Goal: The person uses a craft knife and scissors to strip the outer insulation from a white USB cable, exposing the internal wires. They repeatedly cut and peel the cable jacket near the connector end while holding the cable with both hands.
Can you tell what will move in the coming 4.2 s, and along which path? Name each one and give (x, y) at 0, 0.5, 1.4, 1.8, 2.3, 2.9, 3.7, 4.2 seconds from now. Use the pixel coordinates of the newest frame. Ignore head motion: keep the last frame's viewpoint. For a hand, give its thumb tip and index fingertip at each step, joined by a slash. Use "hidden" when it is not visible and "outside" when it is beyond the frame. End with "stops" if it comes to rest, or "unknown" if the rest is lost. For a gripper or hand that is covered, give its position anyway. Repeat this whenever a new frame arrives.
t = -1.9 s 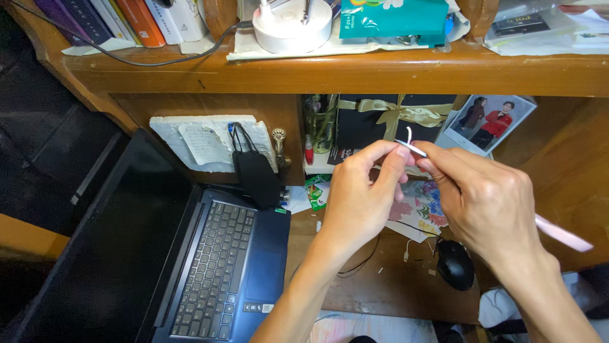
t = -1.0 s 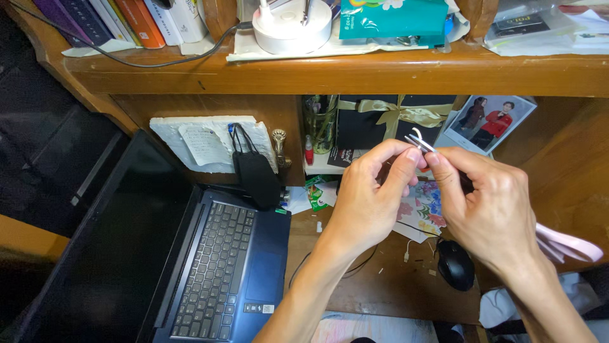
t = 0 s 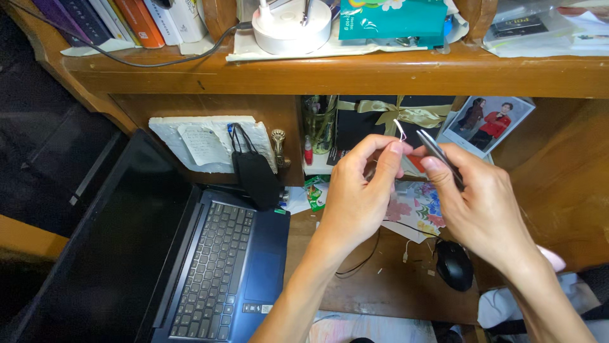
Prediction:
pink-handled scissors: (443, 160) (470, 172) (471, 170) (461, 170) (429, 166) (441, 166) (464, 172) (455, 173)
short white USB cable: (402, 139) (390, 174) (383, 170) (388, 168) (389, 171) (392, 174) (406, 165) hidden
left hand: (399, 149)/(408, 152) (415, 169)/(414, 167) (411, 161)/(406, 164) (411, 161)/(407, 161) (403, 152)/(403, 152) (396, 145)/(397, 137) (392, 147)/(391, 137) (403, 161)/(401, 154)
right hand: (426, 163)/(423, 154) (425, 157)/(421, 157) (420, 162)/(415, 163) (419, 157)/(415, 162) (413, 170)/(415, 160) (406, 157)/(416, 151) (410, 162)/(412, 160) (411, 178)/(410, 174)

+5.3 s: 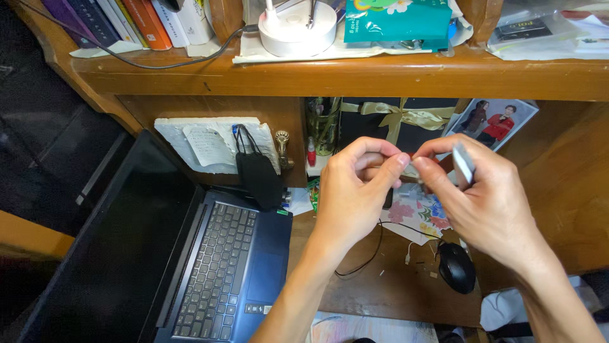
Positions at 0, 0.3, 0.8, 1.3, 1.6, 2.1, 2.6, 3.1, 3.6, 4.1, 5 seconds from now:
pink-handled scissors: (464, 171) (475, 176) (483, 179) (505, 177) (509, 178) (512, 182) (520, 180) (518, 178) (519, 180) (505, 173) (475, 170)
short white USB cable: (411, 171) (407, 171) (409, 171) (424, 186) (426, 180) (428, 165) (439, 175) (439, 179) (443, 185) (434, 180) hidden
left hand: (405, 160)/(399, 157) (402, 155)/(399, 152) (407, 155)/(406, 151) (402, 153)/(411, 148) (399, 150)/(408, 143) (394, 144)/(405, 142) (412, 159)/(418, 149) (425, 157)/(430, 145) (432, 158)/(433, 150) (426, 169)/(429, 160) (410, 165)/(411, 167)
right hand: (420, 166)/(422, 159) (416, 171)/(418, 154) (426, 170)/(425, 167) (442, 169)/(441, 163) (446, 160)/(442, 150) (439, 168)/(429, 158) (454, 161)/(444, 154) (451, 160)/(444, 154) (454, 161)/(443, 161) (446, 165)/(444, 167) (425, 172)/(424, 166)

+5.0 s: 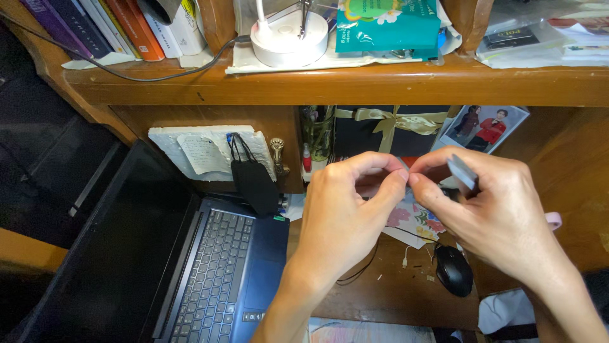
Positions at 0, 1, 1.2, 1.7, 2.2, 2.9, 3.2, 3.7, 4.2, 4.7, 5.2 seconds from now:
pink-handled scissors: (466, 177) (487, 176) (497, 172) (504, 182) (515, 185) (514, 186) (513, 185) (501, 181) (500, 176) (498, 172) (494, 176)
short white USB cable: hidden (428, 201) (438, 192) (433, 196) (440, 193) (443, 189) (440, 190) (424, 176) (426, 168) (427, 159) (389, 187)
left hand: (401, 173)/(403, 175) (408, 177)/(412, 172) (394, 163)/(403, 158) (424, 166)/(429, 161) (435, 171)/(432, 163) (429, 162)/(435, 158) (441, 174)/(440, 161) (433, 185)/(422, 165) (424, 182)/(419, 172) (422, 171)/(425, 165) (419, 177)/(422, 171)
right hand: (417, 180)/(417, 174) (431, 170)/(424, 172) (445, 157)/(435, 159) (444, 167)/(432, 167) (456, 166)/(444, 169) (462, 162)/(449, 167) (462, 158)/(449, 160) (443, 158)/(435, 156) (444, 150)/(433, 152) (449, 151)/(435, 153) (435, 166)/(426, 162)

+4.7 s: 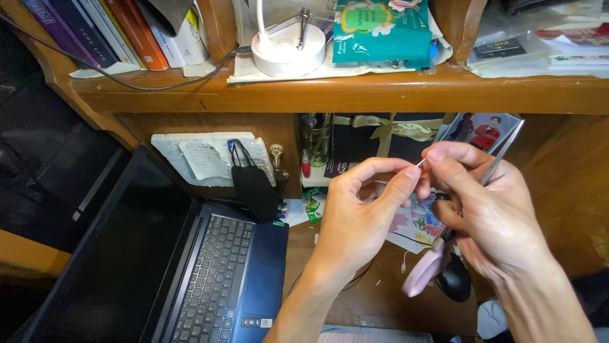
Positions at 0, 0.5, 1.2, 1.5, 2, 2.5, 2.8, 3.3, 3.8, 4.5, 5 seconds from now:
pink-handled scissors: (486, 177) (483, 181) (481, 182) (476, 182) (471, 181) (478, 185) (489, 186) (492, 190) (484, 187) (481, 184) (475, 183)
short white USB cable: (420, 165) (384, 192) (378, 188) (376, 185) (369, 184) (374, 186) (378, 187) (378, 188) (386, 188) (399, 198) (395, 198)
left hand: (415, 175)/(418, 170) (412, 181)/(415, 176) (404, 176)/(405, 173) (404, 175)/(402, 172) (398, 169)/(398, 169) (403, 172)/(404, 170) (408, 176)/(409, 171) (404, 174)/(400, 167) (407, 180)/(406, 170) (403, 172)/(409, 167) (401, 171)/(407, 163)
right hand: (440, 157)/(428, 159) (427, 171)/(419, 167) (419, 168)/(412, 161) (419, 171)/(413, 169) (424, 158)/(411, 163) (435, 169)/(421, 175) (430, 179)/(429, 183) (434, 176)/(429, 174) (422, 172)/(417, 166) (422, 170)/(415, 171) (419, 166)/(410, 169)

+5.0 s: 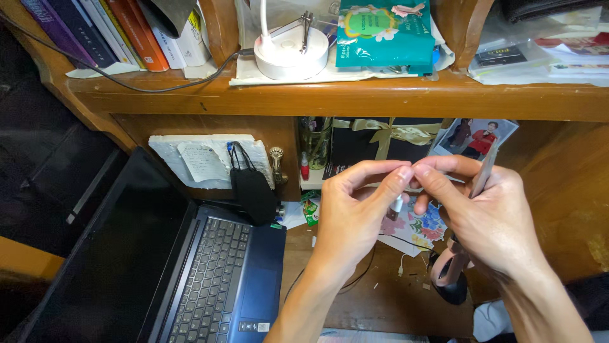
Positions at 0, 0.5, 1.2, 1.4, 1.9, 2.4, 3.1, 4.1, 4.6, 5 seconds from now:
pink-handled scissors: (478, 187) (477, 186) (475, 187) (482, 187) (479, 187) (480, 188) (449, 209) (410, 169) stops
short white USB cable: (398, 202) (404, 197) (409, 177) (409, 191) (403, 191) (404, 191) (398, 188) stops
left hand: (405, 175)/(410, 167) (404, 179)/(411, 170) (409, 179)/(409, 171) (403, 180)/(405, 176) (398, 173)/(408, 170) (378, 159)/(393, 173) (392, 170)/(401, 168) stops
right hand: (422, 169)/(413, 172) (428, 168)/(415, 170) (424, 164)/(415, 167) (423, 175)/(417, 176) (432, 166)/(418, 170) (432, 167)/(420, 170) (452, 156)/(428, 180) (412, 179)/(409, 158) (411, 178)/(405, 159) (411, 177)/(403, 161)

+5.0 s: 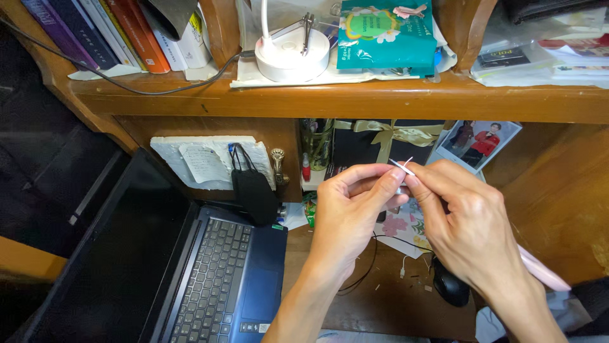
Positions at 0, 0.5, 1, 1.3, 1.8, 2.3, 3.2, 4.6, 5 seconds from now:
pink-handled scissors: (407, 171) (406, 170) (405, 168) (405, 168) (454, 185) (448, 188) (451, 193) (469, 185) (468, 187)
short white USB cable: (399, 190) (396, 195) (397, 197) (397, 196) (394, 201) (399, 206) (389, 207) (401, 188) (401, 194)
left hand: (395, 174)/(399, 169) (397, 174)/(401, 171) (397, 173)/(399, 171) (397, 174)/(401, 171) (398, 179)/(402, 179) (403, 184)/(410, 186) (395, 184)/(398, 185) (391, 171)/(400, 168) (391, 169)/(404, 168)
right hand: (413, 179)/(405, 163) (410, 181)/(406, 169) (411, 179)/(405, 173) (411, 180)/(406, 174) (415, 173)/(405, 173) (412, 172)/(407, 181) (408, 182)/(402, 183) (432, 158)/(427, 164) (423, 172)/(418, 171)

